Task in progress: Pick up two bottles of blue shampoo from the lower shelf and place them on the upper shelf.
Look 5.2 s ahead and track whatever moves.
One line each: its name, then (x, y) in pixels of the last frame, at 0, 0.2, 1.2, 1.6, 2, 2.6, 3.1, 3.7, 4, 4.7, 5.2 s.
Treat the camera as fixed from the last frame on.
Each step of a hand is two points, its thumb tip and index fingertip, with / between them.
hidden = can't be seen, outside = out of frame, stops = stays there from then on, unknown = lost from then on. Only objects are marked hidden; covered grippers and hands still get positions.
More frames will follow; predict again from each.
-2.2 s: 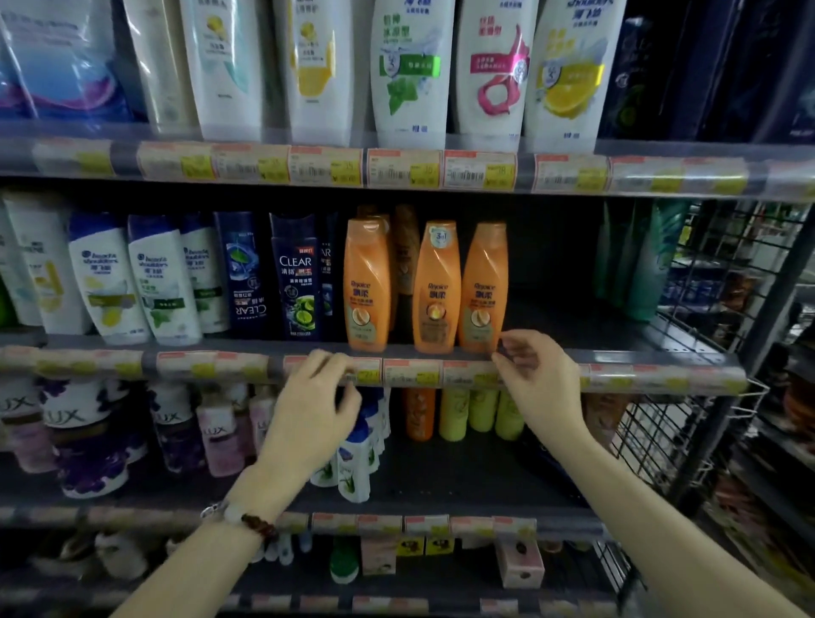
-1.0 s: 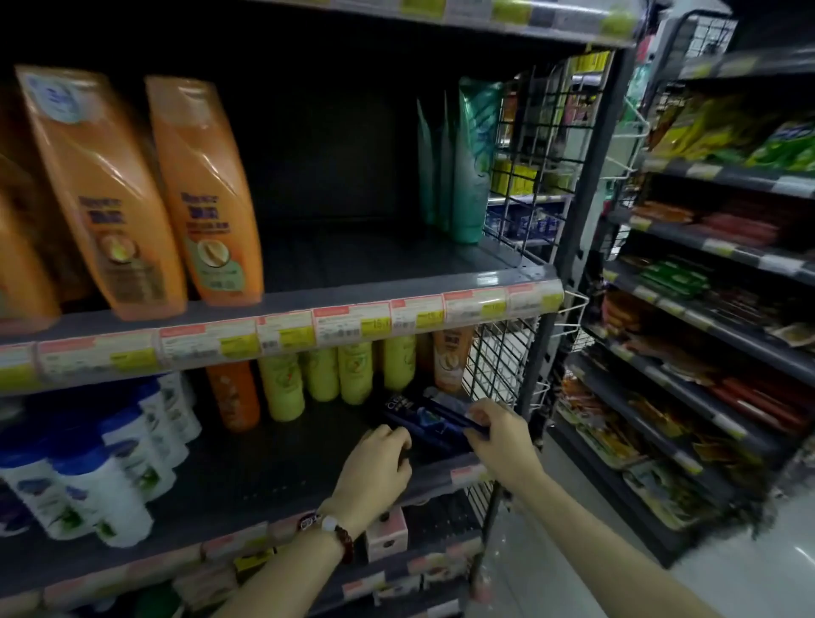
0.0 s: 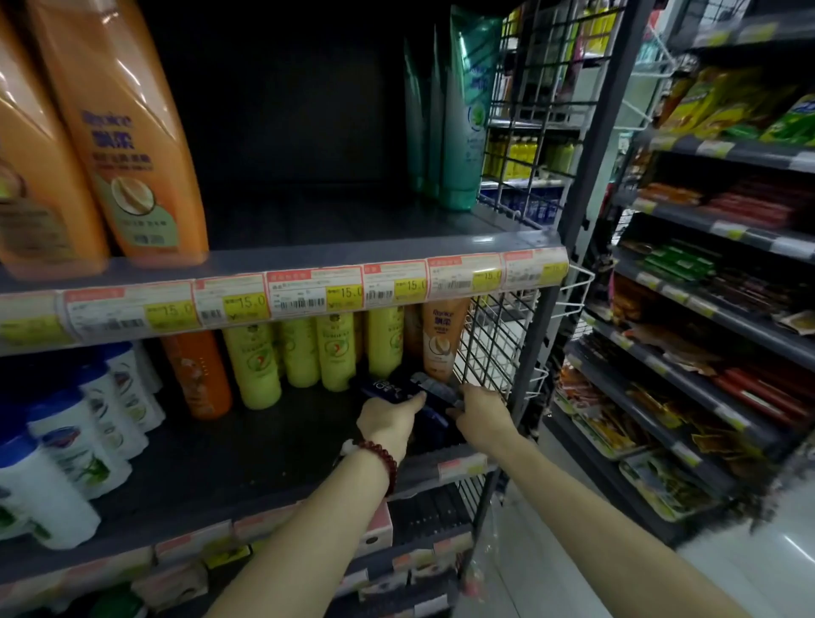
dark blue Clear shampoo bottle with blue emblem: (405, 405) (406, 405) (360, 409) (343, 420) (274, 448) outside hidden outside outside outside outside
dark blue Clear shampoo bottle with red emblem: (439, 392) (440, 393) (425, 389) (396, 406) (366, 432) (120, 485) outside outside outside outside outside
left hand: (426, 390)/(396, 406) (426, 399)/(391, 411) (373, 411)/(366, 404) (356, 420)/(354, 408) (294, 448)/(294, 429) outside unknown
right hand: (455, 408)/(460, 400) (446, 406)/(455, 398) (441, 409)/(438, 400) (414, 424)/(400, 414) (354, 466)/(352, 429) (92, 586)/(98, 479) outside outside outside outside outside

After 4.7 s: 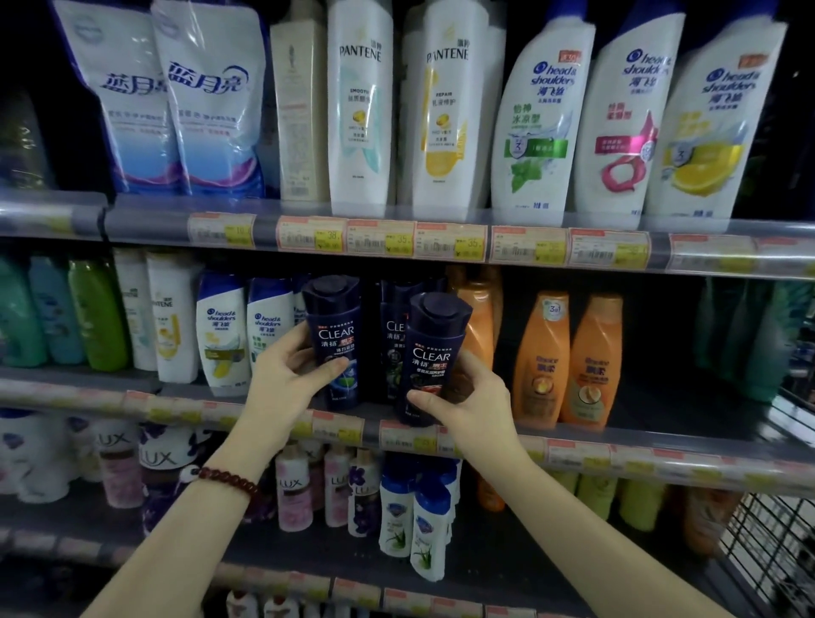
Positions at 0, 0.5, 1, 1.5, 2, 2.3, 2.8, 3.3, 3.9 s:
dark blue Clear shampoo bottle with blue emblem: (336, 343) (333, 336) (330, 333) (338, 333) (344, 332) (349, 331) (350, 334) stops
dark blue Clear shampoo bottle with red emblem: (430, 358) (424, 351) (412, 343) (400, 340) (399, 338) (399, 337) (397, 343) (405, 340) (406, 338)
left hand: (348, 361)/(341, 319) (345, 352)/(339, 315) (342, 342)/(339, 312) (349, 344)/(346, 310) (353, 343)/(349, 307) (356, 340)/(350, 305) (357, 342)/(351, 307) (359, 348)/(358, 326) (368, 371)/(351, 336)
right hand: (410, 391)/(428, 346) (405, 382)/(422, 342) (396, 373)/(413, 334) (384, 369)/(404, 329) (383, 361)/(404, 324) (382, 358)/(406, 322) (384, 367)/(406, 332) (394, 364)/(412, 346) (388, 376)/(414, 345)

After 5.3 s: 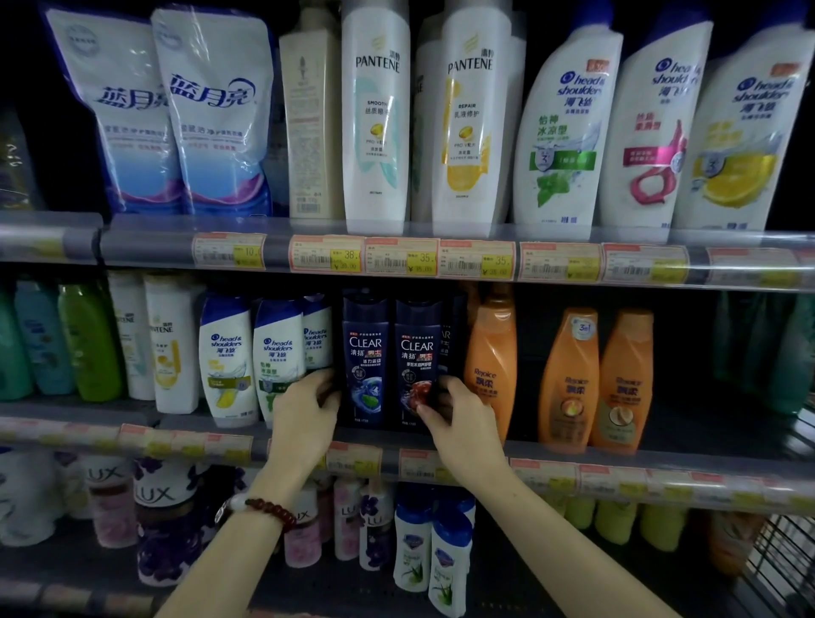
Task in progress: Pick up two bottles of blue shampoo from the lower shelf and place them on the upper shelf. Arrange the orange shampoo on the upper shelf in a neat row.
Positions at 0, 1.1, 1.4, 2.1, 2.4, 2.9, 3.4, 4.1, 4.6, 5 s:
orange Rejoice shampoo bottle with 3-in-1 sticker: (569, 380) (569, 380) (569, 380) (573, 379) (573, 379) (567, 379) (543, 371) stops
orange Rejoice shampoo bottle with green label: (624, 381) (624, 381) (624, 381) (624, 381) (624, 381) (624, 381) (624, 381) (615, 380) (603, 374) (554, 370)
left hand: (335, 390)/(341, 368) (357, 379)/(352, 352) (493, 397)/(480, 352) (504, 397)/(465, 357) (510, 398)/(472, 361) (505, 403)/(475, 364) stops
right hand: (414, 401)/(427, 376) (439, 415)/(448, 381) (553, 384)/(568, 355) (573, 398)/(598, 363) (570, 402)/(598, 367) (562, 403)/(587, 375) (546, 392)/(566, 365) (607, 398)/(661, 357) (590, 409)/(607, 369) (553, 402)/(557, 359)

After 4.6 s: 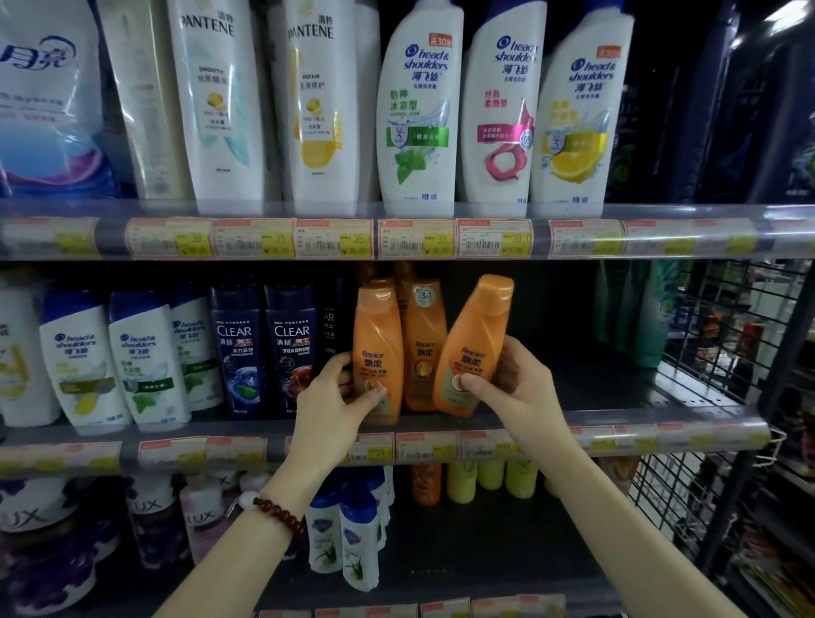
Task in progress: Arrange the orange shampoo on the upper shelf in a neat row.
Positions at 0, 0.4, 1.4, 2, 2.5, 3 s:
orange Rejoice shampoo bottle with green label: (472, 345) (431, 345) (432, 352) stops
left hand: (384, 386)/(362, 347) (384, 384)/(362, 348) (381, 379)/(366, 347) (377, 385)/(365, 354) (374, 387)/(366, 359) (366, 386)/(358, 358)
right hand: (462, 379)/(476, 341) (429, 375)/(435, 334) (429, 381)/(435, 356) (429, 383)/(436, 357) (429, 384)/(437, 359) (446, 388)/(452, 366)

